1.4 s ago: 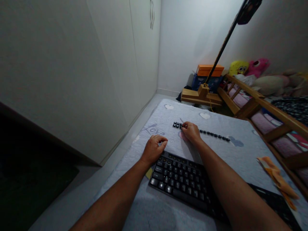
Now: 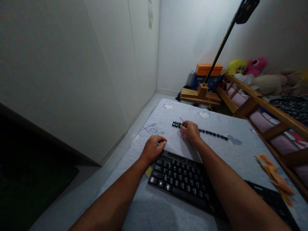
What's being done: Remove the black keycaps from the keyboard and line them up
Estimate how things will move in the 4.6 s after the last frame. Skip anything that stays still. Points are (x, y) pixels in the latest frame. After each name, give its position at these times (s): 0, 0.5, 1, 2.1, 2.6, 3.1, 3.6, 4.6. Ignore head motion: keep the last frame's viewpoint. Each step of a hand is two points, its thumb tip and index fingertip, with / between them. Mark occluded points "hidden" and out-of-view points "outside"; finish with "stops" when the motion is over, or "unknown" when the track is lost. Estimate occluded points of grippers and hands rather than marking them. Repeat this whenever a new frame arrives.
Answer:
wire keycap puller with black handle: (186, 124) (206, 140) (198, 166) (186, 170) (189, 171) (189, 171) (189, 170) (187, 167)
right hand: (182, 127)/(181, 126) (208, 132)/(197, 136) (184, 166)/(185, 163) (178, 168)/(176, 167) (182, 168)/(180, 168) (181, 167)/(180, 168) (182, 167)/(180, 168) (179, 166)/(179, 166)

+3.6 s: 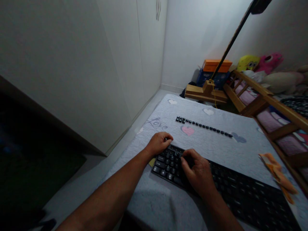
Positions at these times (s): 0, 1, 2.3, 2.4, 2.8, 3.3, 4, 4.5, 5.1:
wire keycap puller with black handle: (191, 162) (189, 160) (186, 153) (186, 153) (186, 152) (187, 152) (191, 149) (193, 149) (189, 151)
black keycap: hidden hidden hidden hidden (175, 154) (175, 154) (176, 149) (180, 148) (179, 147)
left hand: (170, 141)/(173, 141) (170, 141)/(173, 141) (172, 143)/(173, 144) (172, 144)/(173, 145) (171, 143)/(173, 144) (171, 143)/(173, 145) (176, 146)/(178, 144) (178, 151)/(179, 147) (177, 150)/(179, 146)
right hand: (184, 158)/(183, 159) (181, 158)/(181, 158) (179, 154)/(179, 154) (179, 154)/(179, 154) (179, 154)/(179, 154) (180, 153)/(180, 153) (182, 149)/(183, 150) (184, 148)/(184, 150) (184, 149)/(180, 144)

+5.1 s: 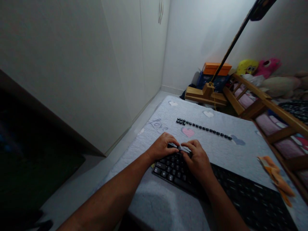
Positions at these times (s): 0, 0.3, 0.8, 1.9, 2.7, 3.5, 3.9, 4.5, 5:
wire keycap puller with black handle: (190, 153) (189, 152) (193, 136) (191, 123) (190, 123) (190, 123) (194, 123) (212, 157) (197, 166)
black keycap: (180, 148) (179, 148) (184, 137) (187, 124) stops
left hand: (178, 151)/(180, 147) (179, 152)/(180, 148) (177, 145)/(177, 139) (173, 142)/(175, 140) (173, 143)/(175, 141) (173, 143)/(175, 141) (173, 143)/(175, 141) (176, 149)/(178, 148) (175, 149)/(178, 149)
right hand: (184, 151)/(180, 145) (183, 150)/(179, 148) (187, 138)/(186, 136) (190, 125)/(188, 124) (189, 125)/(187, 124) (189, 126)/(187, 125) (192, 124)/(190, 124) (208, 150)/(201, 154) (188, 163)/(187, 161)

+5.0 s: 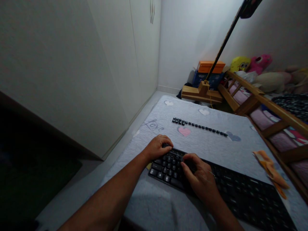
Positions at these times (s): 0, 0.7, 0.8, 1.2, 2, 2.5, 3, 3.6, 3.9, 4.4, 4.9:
wire keycap puller with black handle: (192, 166) (189, 167) (190, 167) (190, 167) (191, 164) (191, 160) (189, 162) (188, 158) (189, 157) (191, 155) (192, 156)
left hand: (171, 149)/(173, 149) (171, 148)/(173, 149) (171, 148)/(173, 149) (171, 148)/(173, 149) (171, 148)/(173, 148) (171, 148)/(173, 148) (171, 149)/(173, 149) (172, 150)/(175, 149) (172, 151)/(175, 150) (174, 152)/(176, 150) (177, 158)/(179, 153)
right hand: (183, 162)/(182, 161) (183, 164)/(180, 164) (183, 164)/(181, 164) (184, 164)/(182, 164) (183, 161)/(182, 162) (183, 159)/(182, 160) (181, 161)/(180, 160) (182, 159)/(181, 159) (182, 158)/(181, 158) (183, 156)/(183, 156) (183, 156)/(183, 156)

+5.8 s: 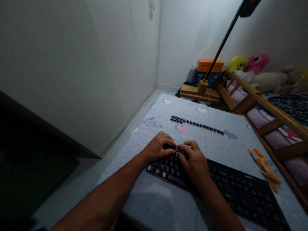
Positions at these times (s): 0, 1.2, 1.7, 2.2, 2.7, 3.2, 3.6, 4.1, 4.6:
wire keycap puller with black handle: (186, 153) (190, 121) (189, 122) (188, 123) (188, 123) (188, 123) (188, 122) (188, 123) (198, 121)
black keycap: (177, 149) (186, 125) stops
left hand: (175, 152)/(178, 148) (166, 138)/(168, 134) (166, 138)/(168, 134) stops
right hand: (179, 152)/(177, 147) (187, 124)/(186, 123) (188, 124)/(186, 123) (186, 124)/(185, 123) (186, 124)/(185, 123) (187, 124)/(185, 123) (186, 123)/(185, 123) (187, 124)/(185, 123) (195, 119)/(190, 121)

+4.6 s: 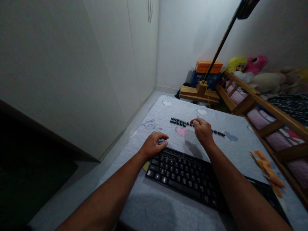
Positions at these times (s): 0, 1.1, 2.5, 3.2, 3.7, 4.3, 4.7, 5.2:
wire keycap puller with black handle: (198, 124) (192, 167) (193, 169) (192, 166) (191, 164) (192, 160) (193, 158) (194, 161)
left hand: (166, 143)/(168, 140) (167, 146)/(170, 145) (167, 146)/(170, 145) (167, 146)/(170, 145) (169, 150)/(172, 148) (169, 150)/(172, 150) (170, 151)/(172, 150) (178, 163)/(180, 155)
right hand: (195, 121)/(190, 124) (185, 166)/(184, 165) (187, 166)/(186, 167) (185, 164)/(185, 164) (185, 163)/(184, 163) (185, 160)/(184, 161) stops

